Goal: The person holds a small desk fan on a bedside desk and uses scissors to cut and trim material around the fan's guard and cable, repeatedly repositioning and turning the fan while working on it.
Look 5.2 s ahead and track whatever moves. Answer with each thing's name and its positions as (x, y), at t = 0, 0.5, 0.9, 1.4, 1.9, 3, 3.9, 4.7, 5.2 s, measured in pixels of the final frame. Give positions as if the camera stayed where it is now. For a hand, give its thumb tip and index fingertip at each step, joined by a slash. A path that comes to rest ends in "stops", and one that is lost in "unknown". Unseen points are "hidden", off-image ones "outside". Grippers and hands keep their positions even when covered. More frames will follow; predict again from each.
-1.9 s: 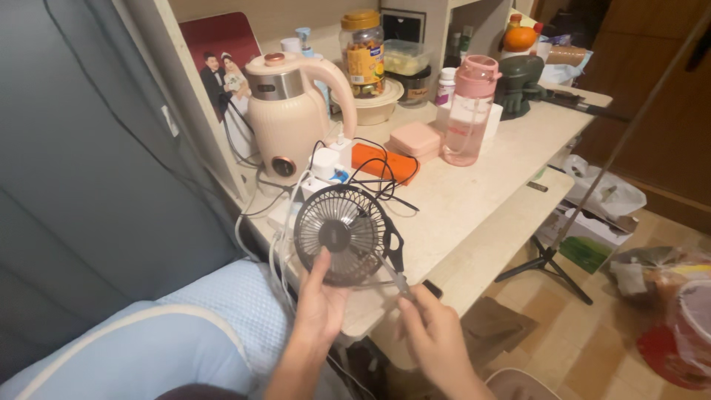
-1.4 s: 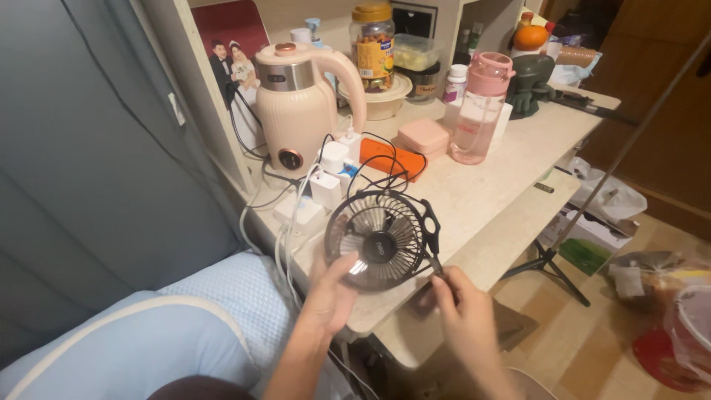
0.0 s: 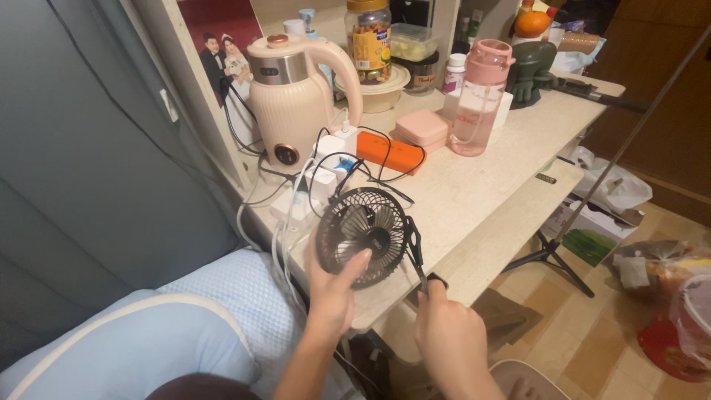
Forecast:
small black desk fan: (362, 237) (360, 237) (351, 236) (349, 235) (352, 236) (358, 228) (402, 194) (404, 188) (385, 200)
scissor-like metal tool with black loops: (420, 271) (417, 271) (414, 268) (414, 265) (419, 261) (416, 220) (425, 224) stops
slim black brush with gold band: (545, 178) (545, 178) (545, 178) (545, 178) (545, 178) (545, 178) (551, 156) (550, 188) (563, 229)
left hand: (369, 256)/(339, 214) (365, 260)/(330, 218) (345, 253)/(336, 226) (338, 248)/(339, 227) (334, 247)/(341, 230) (354, 241)/(331, 219) (414, 219)/(376, 178) (416, 209)/(377, 173) (397, 219)/(353, 186)
right hand: (421, 297)/(429, 300) (418, 289)/(416, 296) (414, 292)/(423, 291) (416, 290)/(423, 291) (424, 283)/(429, 285) (420, 226)/(418, 211) (543, 150)/(548, 137) (564, 197)/(572, 186) (563, 253)/(590, 247)

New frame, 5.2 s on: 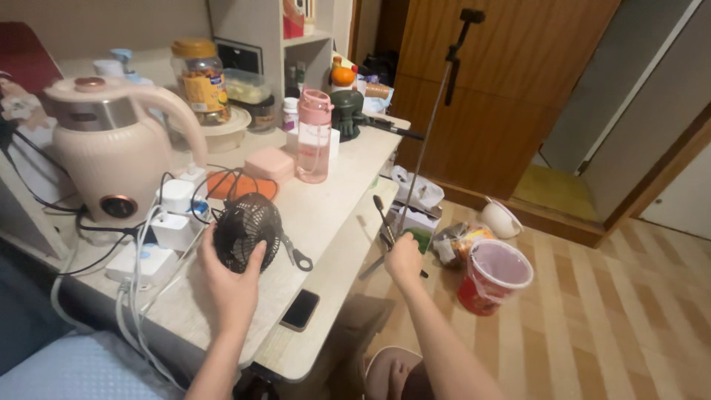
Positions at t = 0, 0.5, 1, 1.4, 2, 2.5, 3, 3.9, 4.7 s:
small black desk fan: (248, 232) (219, 242) (218, 250) (217, 254) (218, 254) (228, 246) (228, 254) (232, 253) (239, 249)
slim black brush with gold band: (387, 228) (308, 232) (282, 239) (282, 246) (286, 236) (269, 239) (286, 254) (253, 249) (301, 228)
left hand: (262, 246)/(214, 225) (208, 253)/(178, 244) (196, 256)/(171, 250) (187, 263)/(168, 258) (181, 262)/(174, 249) (182, 259)/(180, 245) (213, 255)/(182, 247) (236, 260)/(196, 245) (246, 257)/(200, 238)
right hand: (390, 245)/(404, 236) (309, 259)/(318, 250) (303, 274)/(299, 270) (299, 271)/(298, 258) (296, 258)/(295, 248) (283, 257)/(282, 253) (284, 261)/(282, 249) (276, 254)/(277, 242) (310, 239)/(314, 232)

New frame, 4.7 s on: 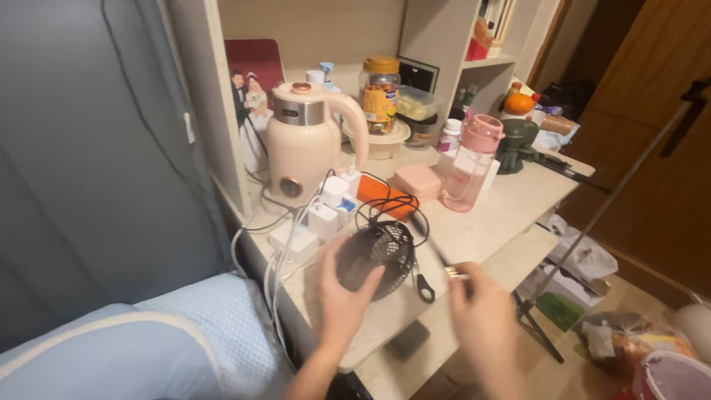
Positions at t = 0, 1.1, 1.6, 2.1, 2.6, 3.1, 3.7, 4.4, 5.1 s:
small black desk fan: (375, 259) (376, 259) (363, 262) (357, 263) (355, 259) (356, 261) (365, 264) (365, 261) (362, 267)
slim black brush with gold band: (443, 260) (430, 266) (445, 260) (453, 261) (433, 272) (398, 322) (411, 316) (382, 309) (419, 280)
left hand: (379, 269)/(345, 237) (376, 265)/(346, 240) (344, 254)/(328, 242) (336, 255)/(328, 247) (337, 251)/(325, 241) (335, 250)/(328, 245) (326, 250)/(333, 242) (315, 255)/(326, 252) (348, 257)/(334, 245)
right hand: (448, 274)/(453, 268) (436, 278)/(438, 277) (450, 285)/(452, 277) (451, 291)/(456, 288) (434, 290)/(438, 287) (417, 339)/(423, 330) (413, 326)/(417, 314) (387, 317)/(394, 309) (420, 298)/(424, 295)

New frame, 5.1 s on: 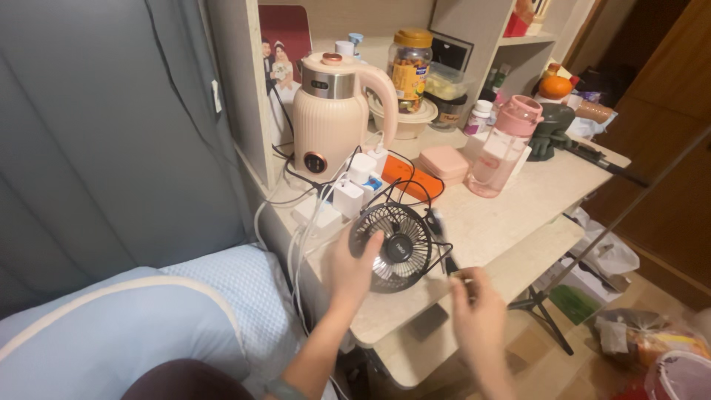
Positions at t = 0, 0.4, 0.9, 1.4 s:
slim black brush with gold band: (449, 262) (452, 275) (467, 260) (465, 265)
right hand: (449, 280)/(453, 278) (451, 283)/(454, 278) (464, 284)/(466, 284) (469, 286)/(473, 285)

